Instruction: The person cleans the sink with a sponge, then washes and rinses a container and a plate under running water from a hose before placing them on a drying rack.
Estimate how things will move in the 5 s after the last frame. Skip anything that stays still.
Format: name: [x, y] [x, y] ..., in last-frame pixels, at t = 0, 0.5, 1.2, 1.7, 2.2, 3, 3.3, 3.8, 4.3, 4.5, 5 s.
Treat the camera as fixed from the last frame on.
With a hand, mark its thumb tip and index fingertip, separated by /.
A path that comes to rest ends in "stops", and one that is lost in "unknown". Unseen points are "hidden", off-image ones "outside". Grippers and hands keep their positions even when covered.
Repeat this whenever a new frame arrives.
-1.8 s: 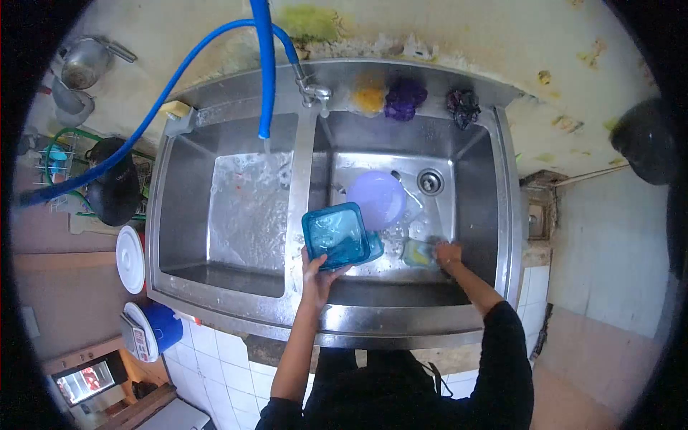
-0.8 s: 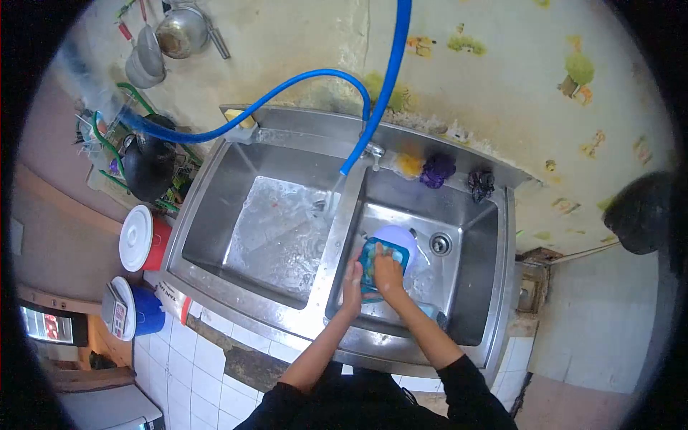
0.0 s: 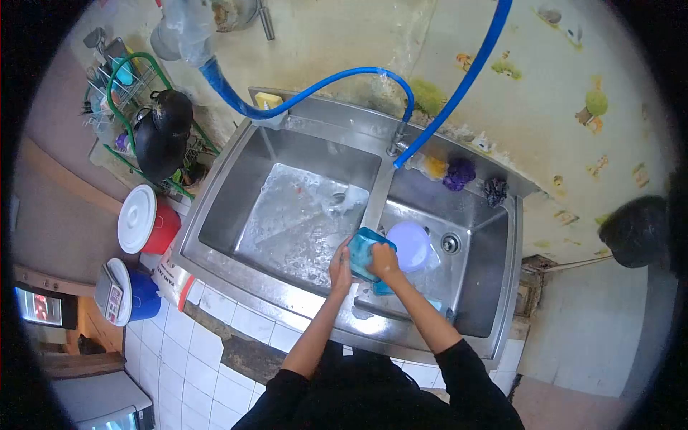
teal square plastic container: [371, 253] [363, 252] [364, 248] [348, 249] [353, 251] [359, 256] [358, 250] [357, 252] [361, 254] stops
yellow-green sponge: [365, 253] [350, 259] [355, 259] [339, 261] [336, 257] [347, 267] [344, 258] [344, 259] [345, 259] [346, 270] [369, 253]
left hand: [347, 248]/[350, 241] [338, 240]/[340, 246] [345, 228]/[344, 238] [325, 251]/[327, 245] [331, 252]/[335, 244] [341, 241]/[346, 239] [334, 249]/[338, 241] [338, 254]/[341, 247] [339, 253]/[343, 245] [340, 241]/[345, 239] [343, 254]/[343, 240]
right hand: [371, 265]/[375, 253] [338, 259]/[341, 255] [349, 275]/[354, 273] [341, 286]/[334, 271] [329, 272]/[331, 261] [344, 285]/[343, 275] [334, 274]/[337, 262] [336, 274]/[338, 258] [335, 276]/[336, 260] [349, 286]/[341, 270] [362, 267]/[366, 254]

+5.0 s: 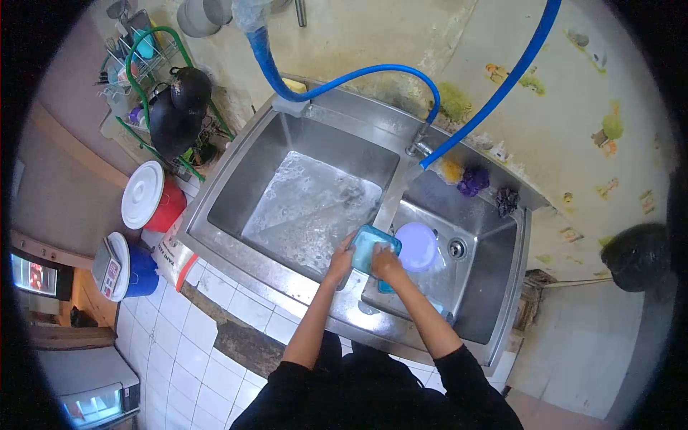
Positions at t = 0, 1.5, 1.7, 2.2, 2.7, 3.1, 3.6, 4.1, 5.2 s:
teal square plastic container: [375, 249] [309, 249] [316, 242] [327, 253] [311, 224] [313, 226] [307, 238] [308, 236] [283, 224]
yellow-green sponge: [382, 248] hidden [338, 201] [330, 216] [330, 245] [443, 314] stops
left hand: [356, 248]/[357, 233] [298, 216]/[304, 226] [287, 213]/[301, 216] [300, 228]/[311, 231] [281, 225]/[298, 222] [284, 222]/[298, 219] [280, 241]/[293, 233] [281, 240]/[293, 233] [273, 236]/[284, 233]
right hand: [374, 262]/[379, 249] [300, 257]/[295, 246] [319, 215]/[319, 214] [314, 220]/[321, 218] [325, 258]/[326, 244] [414, 261]/[422, 258] [381, 164]/[376, 165] [401, 158]/[398, 172] [353, 162]/[373, 104]

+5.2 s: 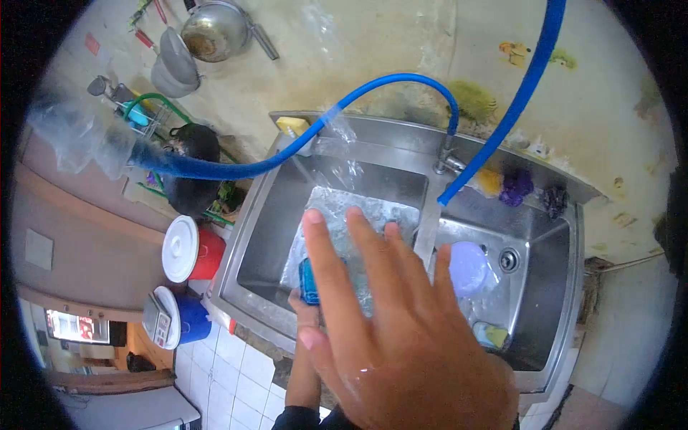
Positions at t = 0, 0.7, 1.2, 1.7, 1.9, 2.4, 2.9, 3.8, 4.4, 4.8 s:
teal square plastic container: [312, 281] [375, 253] [423, 240] [425, 243] [414, 236] [385, 242] [379, 253] [389, 255] [389, 246] [394, 255]
blue water hose: [516, 107] [516, 101] [511, 83] [507, 48] [508, 51] [490, 85] [487, 76] [504, 65] [513, 59] [486, 80]
left hand: [303, 296]/[315, 288] [358, 233]/[367, 238] [416, 217]/[423, 220] [431, 205]/[432, 198] [419, 207]/[419, 202] [388, 225]/[396, 220] [388, 225]/[389, 217] [360, 248]/[372, 244] [358, 226]/[376, 228] [385, 228]/[400, 231]
right hand: [312, 307]/[309, 223] [423, 203]/[422, 213] [428, 210]/[427, 209] [426, 198]/[420, 201] [417, 206]/[411, 208] [356, 277]/[348, 281] [367, 252]/[361, 251] [400, 230]/[396, 237] [418, 204]/[420, 210] [396, 241]/[403, 237]

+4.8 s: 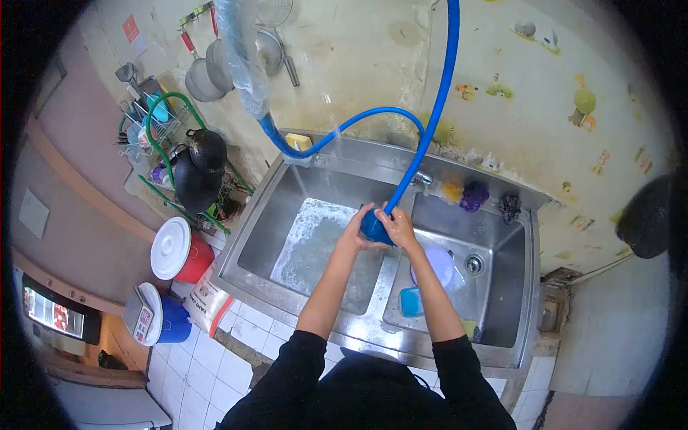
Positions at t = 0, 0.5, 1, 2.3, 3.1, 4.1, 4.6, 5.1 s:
teal square plastic container: [375, 227] [395, 237] [383, 235] [367, 228] [357, 228] [383, 213] [376, 226] [364, 234]
blue water hose: [439, 110] [448, 110] [444, 111] [440, 108] [427, 111] [457, 97] [443, 88] [417, 120]
left hand: [370, 204]/[380, 212] [379, 218]/[380, 212] [374, 217]/[373, 212] [351, 215]/[350, 217] [350, 231]/[361, 221] [387, 225]/[382, 206] [352, 215]/[352, 212] [354, 221]/[350, 214]
right hand: [378, 212]/[382, 214] [386, 199]/[385, 201] [381, 196]/[382, 199] [363, 185]/[361, 194] [355, 199]/[353, 205] [392, 189]/[385, 195] [360, 192]/[356, 203] [346, 201]/[340, 204]

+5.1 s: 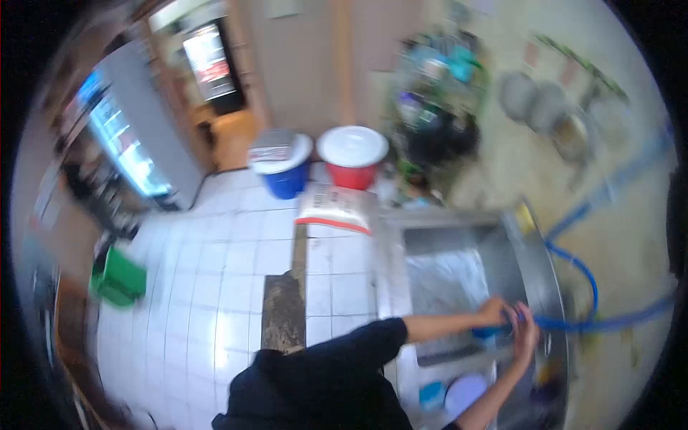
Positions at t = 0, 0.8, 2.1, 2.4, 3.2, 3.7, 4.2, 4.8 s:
teal square plastic container: [489, 330] [481, 313] [382, 213] stops
blue square lid: [432, 395] [432, 395] [432, 395] [432, 395] [420, 398] [493, 401] [500, 359] [499, 338]
blue water hose: [607, 325] [540, 326] [618, 364] [596, 402] hidden [621, 399] [635, 357] [650, 329]
left hand: [502, 318]/[505, 311] [506, 317]/[508, 312] [392, 218]/[378, 221] [477, 394]/[482, 394] [424, 392]/[432, 385] [503, 388]/[504, 385] [497, 344]/[499, 340] [493, 323]/[499, 324]
right hand: [529, 310]/[521, 305] [518, 303]/[512, 301] [553, 375]/[547, 373] [538, 405]/[531, 405] [515, 417]/[510, 417] [533, 391]/[535, 384] [537, 349]/[527, 347] [526, 324]/[520, 321]

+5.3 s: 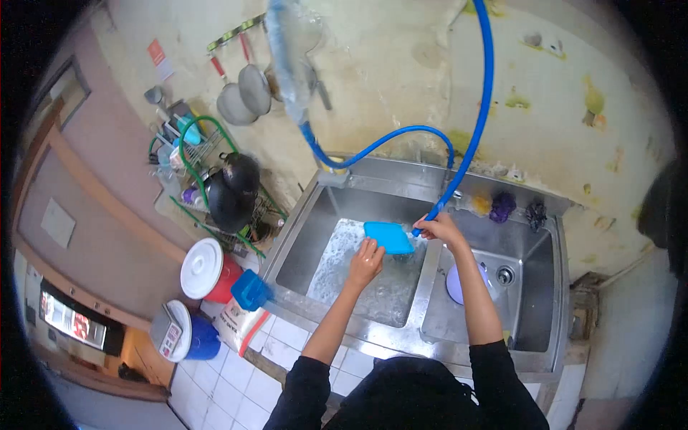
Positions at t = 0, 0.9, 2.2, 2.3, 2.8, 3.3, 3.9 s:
teal square plastic container: [251, 290] [251, 290] [251, 290] [251, 290] [257, 299] stops
blue square lid: [388, 238] [404, 244] [363, 269] [354, 273] [247, 285] [247, 290] [242, 289]
blue water hose: [480, 124] [478, 118] [449, 122] stops
left hand: [380, 254]/[381, 251] [394, 265]/[396, 261] [349, 279]/[349, 271] [338, 281]/[337, 273] [222, 290]/[223, 296] [226, 292]/[236, 291] [223, 290]/[233, 293]
right hand: [417, 222]/[417, 225] [410, 227]/[409, 230] [405, 235]/[407, 233] [384, 257]/[382, 245] [254, 279]/[255, 266] [253, 277]/[252, 271] [251, 279]/[251, 273]

